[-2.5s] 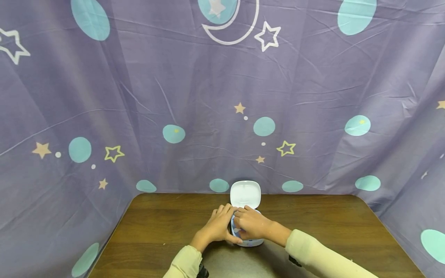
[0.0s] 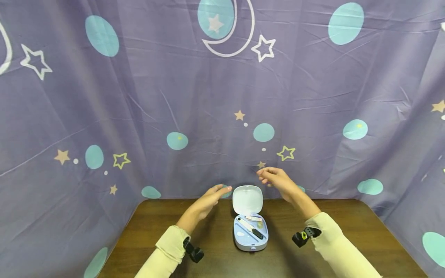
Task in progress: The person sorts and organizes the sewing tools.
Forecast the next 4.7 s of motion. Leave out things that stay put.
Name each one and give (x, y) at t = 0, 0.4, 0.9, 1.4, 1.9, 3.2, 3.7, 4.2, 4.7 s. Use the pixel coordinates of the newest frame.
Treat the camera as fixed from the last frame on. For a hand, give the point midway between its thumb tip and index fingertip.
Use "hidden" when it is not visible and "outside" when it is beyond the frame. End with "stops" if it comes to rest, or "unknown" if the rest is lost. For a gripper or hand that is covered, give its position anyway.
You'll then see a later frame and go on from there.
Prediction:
white hinged lid of sewing kit case: (248, 199) (248, 199) (248, 199) (248, 199) (248, 199) (246, 204) (247, 210) (248, 221) (248, 226)
left hand: (223, 188) (217, 196) (225, 199) (227, 199) (228, 198) (231, 203) (232, 211) (233, 222) (235, 228)
right hand: (253, 175) (261, 180) (258, 193) (256, 199) (254, 198) (252, 201) (252, 210) (253, 222) (252, 227)

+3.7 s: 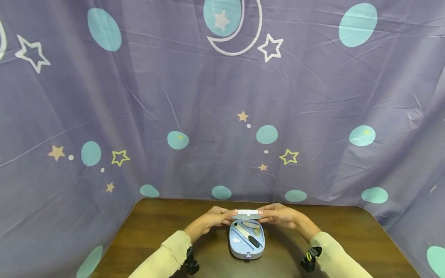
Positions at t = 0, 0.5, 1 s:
white hinged lid of sewing kit case: (247, 214) (247, 225) (247, 230)
left hand: (232, 214) (232, 225) (234, 232)
right hand: (252, 214) (253, 227) (252, 232)

